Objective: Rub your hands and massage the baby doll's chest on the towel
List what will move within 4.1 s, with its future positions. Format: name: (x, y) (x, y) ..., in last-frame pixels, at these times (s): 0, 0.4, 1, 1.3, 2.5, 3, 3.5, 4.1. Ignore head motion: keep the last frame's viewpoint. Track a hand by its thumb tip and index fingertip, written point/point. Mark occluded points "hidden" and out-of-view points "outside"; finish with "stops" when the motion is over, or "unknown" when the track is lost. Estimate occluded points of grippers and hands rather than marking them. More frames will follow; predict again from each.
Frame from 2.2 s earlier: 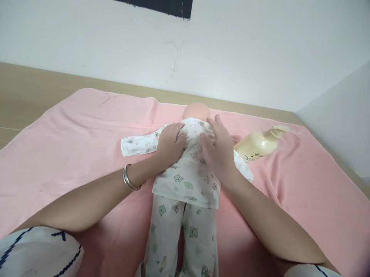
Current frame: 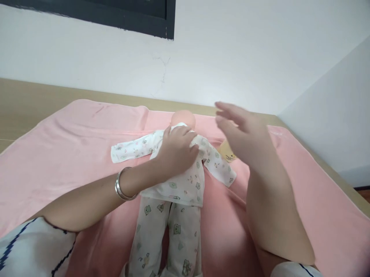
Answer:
left hand: (192, 143)/(197, 142) (223, 116)/(232, 122) (204, 106)/(221, 112) (174, 104)/(202, 111) (178, 121)/(202, 125) unknown
right hand: (218, 117)/(211, 105) (232, 105)/(229, 125) (231, 109)/(229, 125) (231, 115)/(229, 133) unknown

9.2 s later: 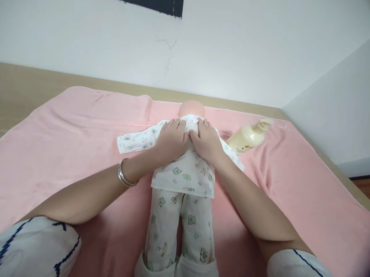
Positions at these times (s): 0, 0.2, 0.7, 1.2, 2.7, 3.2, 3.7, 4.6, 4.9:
left hand: (185, 131)/(186, 127) (189, 137)/(189, 128) (183, 130)/(183, 137) (181, 128)/(182, 134) (181, 126)/(184, 132) (183, 139)/(184, 143) (186, 139)/(185, 137) (179, 127)/(184, 124) (177, 129)/(182, 123)
right hand: (192, 129)/(199, 119) (195, 125)/(199, 122) (192, 131)/(193, 130) (187, 135)/(194, 124) (188, 141)/(195, 129) (193, 131)/(197, 126) (196, 128)/(195, 127) (195, 127)/(192, 114) (185, 139)/(181, 125)

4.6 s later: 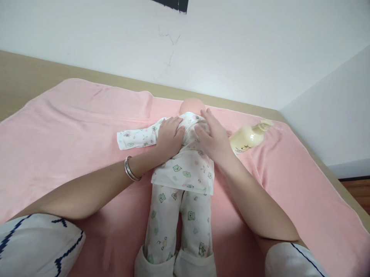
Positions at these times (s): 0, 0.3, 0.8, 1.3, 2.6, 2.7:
left hand: (181, 125)/(185, 122) (179, 127)/(184, 121) (179, 128)/(184, 123) (178, 126)/(184, 121) (245, 98)/(258, 109) (245, 97)/(258, 108)
right hand: (197, 125)/(194, 112) (187, 137)/(183, 123) (193, 131)/(186, 120) (200, 127)/(191, 106) (253, 97)/(234, 108) (253, 96)/(234, 108)

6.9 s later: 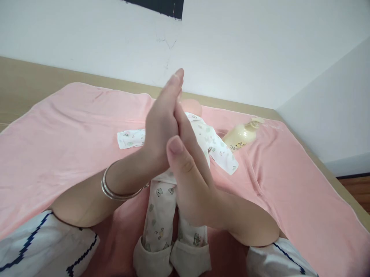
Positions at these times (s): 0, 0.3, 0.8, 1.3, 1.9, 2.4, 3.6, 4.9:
baby doll in white patterned pajamas: (181, 162) (181, 162) (181, 162) (181, 162) (176, 156) (174, 156) (178, 151) (184, 148)
left hand: (173, 77)/(188, 71) (173, 85)/(181, 84) (178, 116)/(183, 111) (178, 125)/(181, 121) (176, 122)/(182, 121) (177, 123)/(182, 121) (183, 129)/(183, 123) (180, 122)/(183, 125)
right hand: (163, 130)/(158, 90) (191, 113)/(178, 97) (187, 122)/(176, 113) (188, 128)/(188, 117) (188, 128)/(196, 116) (187, 127)/(192, 114) (189, 133)/(190, 125) (188, 129)/(191, 123)

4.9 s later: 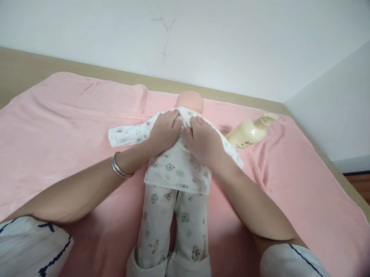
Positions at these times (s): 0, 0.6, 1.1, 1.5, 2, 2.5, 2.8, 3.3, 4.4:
left hand: (179, 118)/(182, 121) (179, 119)/(181, 116) (177, 116)/(179, 125) (184, 127)/(182, 116) (182, 127)/(184, 120) (176, 117)/(176, 125) (177, 118)/(180, 123) (177, 118)/(181, 121) (178, 123)/(180, 124)
right hand: (188, 126)/(192, 119) (191, 120)/(197, 112) (185, 135)/(192, 119) (192, 122)/(197, 113) (193, 120)/(195, 115) (185, 131)/(187, 121) (191, 119)/(193, 117) (191, 119)/(196, 114) (192, 124)/(198, 114)

